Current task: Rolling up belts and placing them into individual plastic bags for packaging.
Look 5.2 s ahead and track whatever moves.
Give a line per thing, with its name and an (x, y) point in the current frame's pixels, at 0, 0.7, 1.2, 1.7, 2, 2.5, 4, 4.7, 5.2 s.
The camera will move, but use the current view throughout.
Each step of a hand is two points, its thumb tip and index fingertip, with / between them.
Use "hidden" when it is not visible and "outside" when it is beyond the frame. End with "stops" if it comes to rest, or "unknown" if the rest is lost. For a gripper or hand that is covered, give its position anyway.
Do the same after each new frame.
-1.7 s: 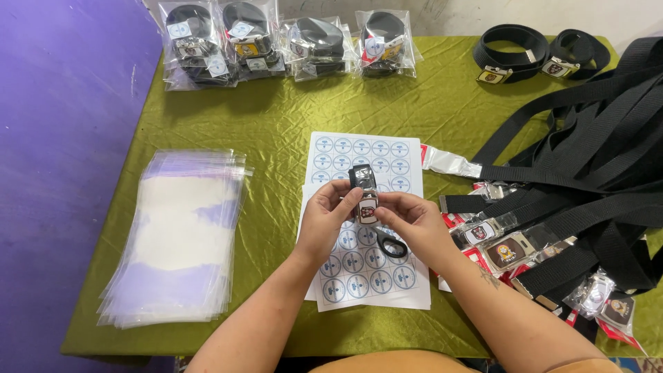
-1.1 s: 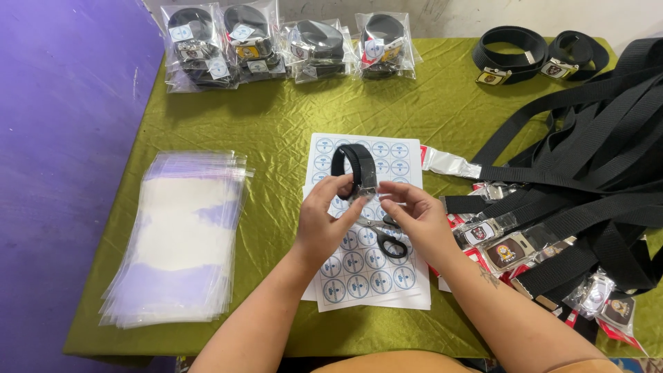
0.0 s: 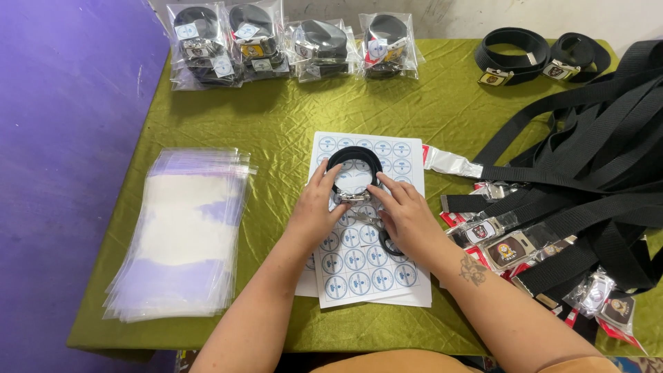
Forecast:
coiled black belt with metal buckle: (354, 173) (369, 173) (370, 172) (369, 172) (369, 172) (371, 175) stops
left hand: (347, 206)/(340, 165) (354, 207)/(355, 176) (355, 208)/(357, 183) (355, 208)/(358, 185) (355, 207)/(358, 185) (354, 205)/(358, 186) (347, 204)/(350, 189) (343, 195)/(344, 187) (385, 242)/(382, 254)
right hand: (382, 211)/(366, 185) (379, 210)/(369, 185) (379, 211)/(370, 187) (378, 211)/(370, 187) (379, 212)/(370, 187) (379, 212)/(374, 191) (380, 211)/(374, 187) (380, 210)/(377, 192) (388, 222)/(377, 193)

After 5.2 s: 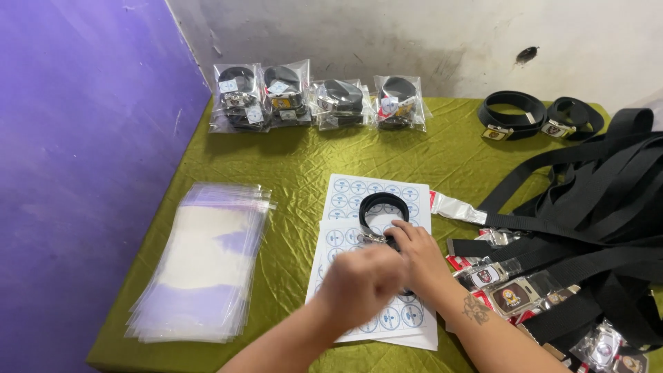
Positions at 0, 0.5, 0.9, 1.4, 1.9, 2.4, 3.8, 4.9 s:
clear plastic bag: hidden hidden (204, 259) (204, 259) (201, 257) (200, 254) (201, 259) (272, 221)
left hand: (393, 276)/(390, 286) (440, 368)/(439, 362) (271, 210)/(241, 193) (262, 214)/(248, 201) (268, 216)/(257, 209) (258, 214)/(257, 212) (244, 208)/(240, 210) (322, 211)/(324, 205)
right hand: (397, 260)/(387, 231) (387, 251)/(385, 234) (386, 245)/(388, 232) stops

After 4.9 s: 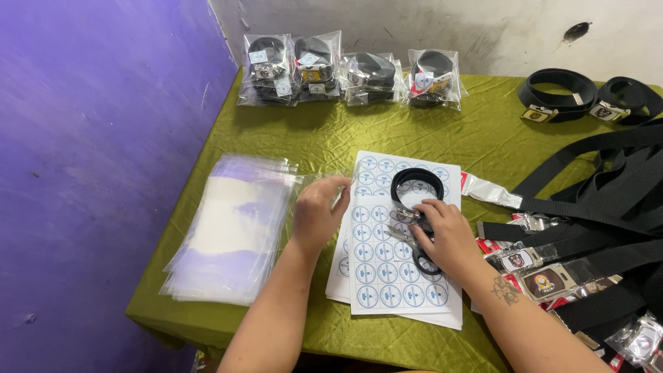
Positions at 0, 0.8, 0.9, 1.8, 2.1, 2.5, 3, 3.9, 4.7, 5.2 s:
coiled black belt with metal buckle: (416, 193) (416, 193) (416, 193) (416, 192) (417, 193) (417, 193) (416, 192) (419, 188) (412, 184) (391, 199)
clear plastic bag: (297, 197) (292, 195) (292, 195) (296, 196) (296, 196) (297, 196) (298, 195) (330, 207) (324, 206) (324, 206)
left hand: (348, 189)/(350, 183) (331, 181)/(339, 172) (334, 182)/(341, 175) (340, 185)/(345, 178) (341, 185)/(346, 178) (343, 186)/(347, 178) (341, 185)/(346, 178) (373, 205)/(378, 202) (387, 208)/(387, 192) (342, 181)/(363, 185)
right hand: (412, 228)/(415, 209) (411, 228)/(414, 209) (411, 228)/(414, 208) (411, 229)/(414, 209) (412, 228)/(414, 209) (411, 228)/(414, 208) (411, 227)/(414, 205) (417, 219)/(424, 201) (409, 221)/(414, 208) (398, 237)/(397, 223)

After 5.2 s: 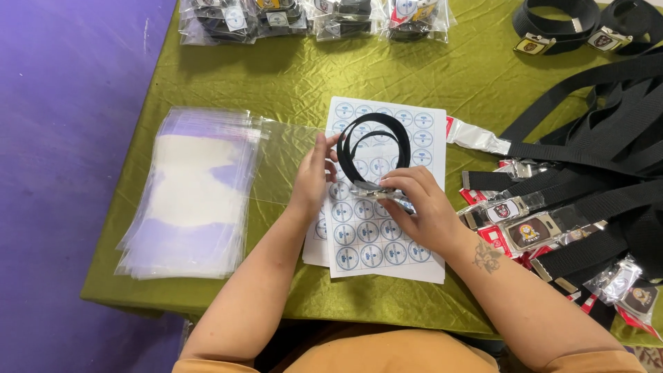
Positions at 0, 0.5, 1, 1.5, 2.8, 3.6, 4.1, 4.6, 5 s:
coiled black belt with metal buckle: (373, 152) (368, 155) (371, 155) (374, 160) (412, 161) (398, 175) (392, 180) (397, 173) (393, 175)
left hand: (318, 135)/(342, 137) (338, 147)/(348, 138) (355, 162)/(353, 151) (355, 161)/(356, 152) (361, 169)/(368, 174) (374, 172)/(365, 145) (374, 175)/(364, 155) (387, 182)/(383, 176) (381, 179)/(376, 180)
right hand: (382, 195)/(380, 180) (378, 197)/(375, 181) (382, 193)/(379, 175) (375, 199)/(374, 184) (440, 146)/(437, 133) (422, 159)/(412, 144) (416, 166)/(398, 151) (404, 171)/(402, 157) (404, 168)/(408, 160)

